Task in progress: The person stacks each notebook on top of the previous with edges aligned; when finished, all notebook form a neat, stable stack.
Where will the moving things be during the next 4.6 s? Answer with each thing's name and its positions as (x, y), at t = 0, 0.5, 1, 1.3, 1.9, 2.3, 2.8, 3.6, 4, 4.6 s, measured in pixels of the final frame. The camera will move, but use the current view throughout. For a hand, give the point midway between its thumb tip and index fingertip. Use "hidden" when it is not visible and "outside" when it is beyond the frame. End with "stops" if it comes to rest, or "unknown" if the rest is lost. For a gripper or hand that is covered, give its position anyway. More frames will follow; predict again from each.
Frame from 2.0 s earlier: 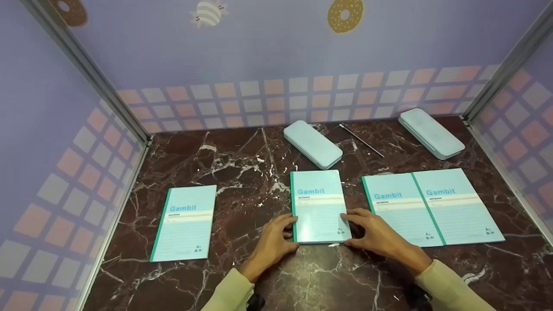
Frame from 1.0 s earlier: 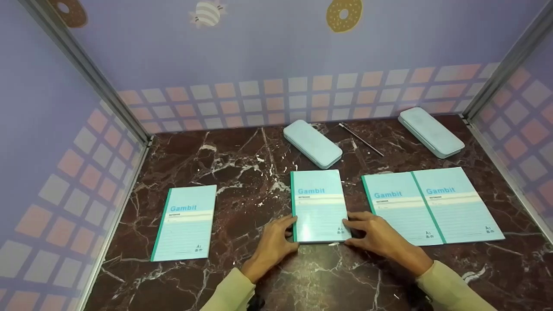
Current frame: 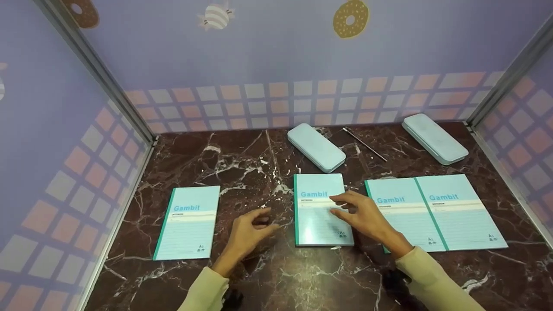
light blue Gambit notebook: (188, 222) (188, 222) (188, 222) (188, 222) (188, 222) (188, 222) (188, 222) (190, 222) (195, 221) (203, 205)
left hand: (272, 214) (243, 205) (211, 199) (193, 199) (168, 203) (160, 210) (165, 211) (158, 209) (164, 207) (171, 192)
right hand: (327, 202) (295, 203) (268, 201) (256, 197) (229, 202) (219, 207) (213, 211) (216, 211) (221, 208) (226, 203)

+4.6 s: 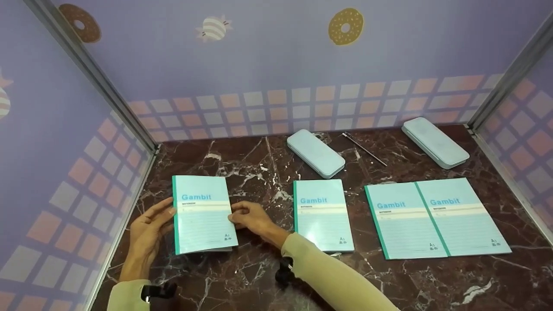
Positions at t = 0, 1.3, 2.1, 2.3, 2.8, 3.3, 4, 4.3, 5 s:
light blue Gambit notebook: (203, 213) (242, 199) (284, 200) (292, 201) (309, 204) (319, 210) (322, 212) stops
left hand: (172, 200) (209, 190) (254, 196) (263, 197) (279, 201) (289, 204) (292, 207) stops
right hand: (226, 211) (264, 189) (304, 189) (311, 192) (326, 194) (334, 197) (336, 200) stops

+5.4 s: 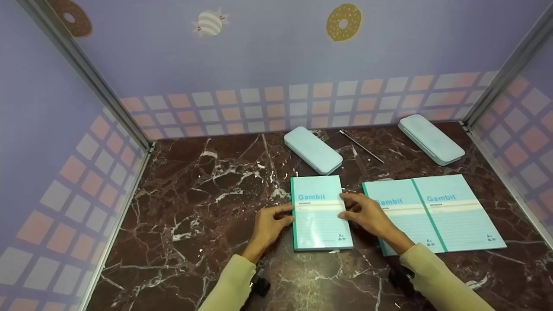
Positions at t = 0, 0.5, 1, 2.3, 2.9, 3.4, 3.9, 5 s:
light blue Gambit notebook: (401, 215) (401, 215) (401, 215) (401, 215) (402, 216) (403, 215) (403, 215) (390, 202)
left hand: (292, 207) (291, 206) (306, 193) (366, 202) (373, 204) (372, 204) (376, 205) (361, 194)
right hand: (337, 201) (337, 201) (357, 188) (407, 191) (409, 195) (409, 195) (409, 195) (409, 188)

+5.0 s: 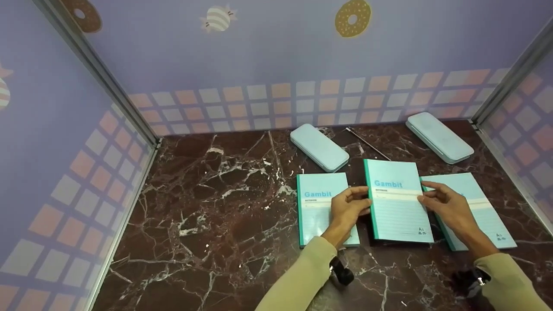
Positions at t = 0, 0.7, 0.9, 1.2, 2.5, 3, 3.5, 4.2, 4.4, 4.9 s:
light blue Gambit notebook: (397, 200) (377, 195) (362, 196) (349, 197) (327, 205) stops
left hand: (368, 192) (344, 188) (331, 189) (318, 191) (298, 199) (299, 200) (300, 206) (303, 230) stops
right hand: (417, 186) (397, 181) (384, 181) (369, 182) (346, 192) (345, 194) (345, 200) (350, 226) stops

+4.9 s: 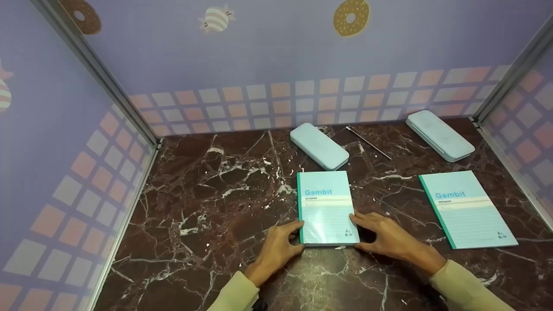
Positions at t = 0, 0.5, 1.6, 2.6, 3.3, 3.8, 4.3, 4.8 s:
light blue Gambit notebook: (467, 208) (467, 208) (467, 208) (467, 208) (467, 208) (467, 208) (465, 209) (450, 212)
left hand: (300, 230) (301, 230) (318, 207) (366, 193) (390, 192) (407, 198) (418, 209) (420, 212)
right hand: (350, 227) (349, 226) (365, 207) (437, 181) (470, 184) (478, 189) (475, 191) (462, 194)

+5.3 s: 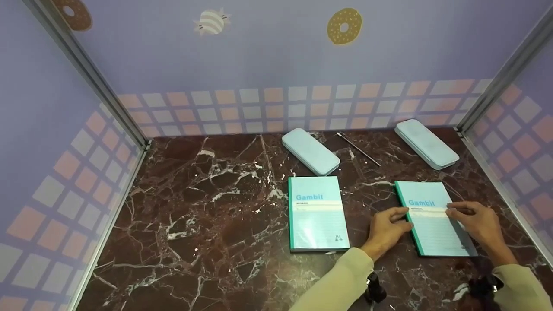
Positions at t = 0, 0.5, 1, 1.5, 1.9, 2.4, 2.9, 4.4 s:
light blue Gambit notebook: (434, 218) (424, 217) (419, 208) (409, 205) (398, 198) (379, 194) (351, 196) (319, 209)
left hand: (407, 212) (399, 208) (395, 205) (383, 200) (372, 193) (348, 190) (321, 192) (292, 205)
right hand: (443, 203) (434, 203) (434, 204) (426, 203) (418, 194) (401, 186) (373, 188) (338, 200)

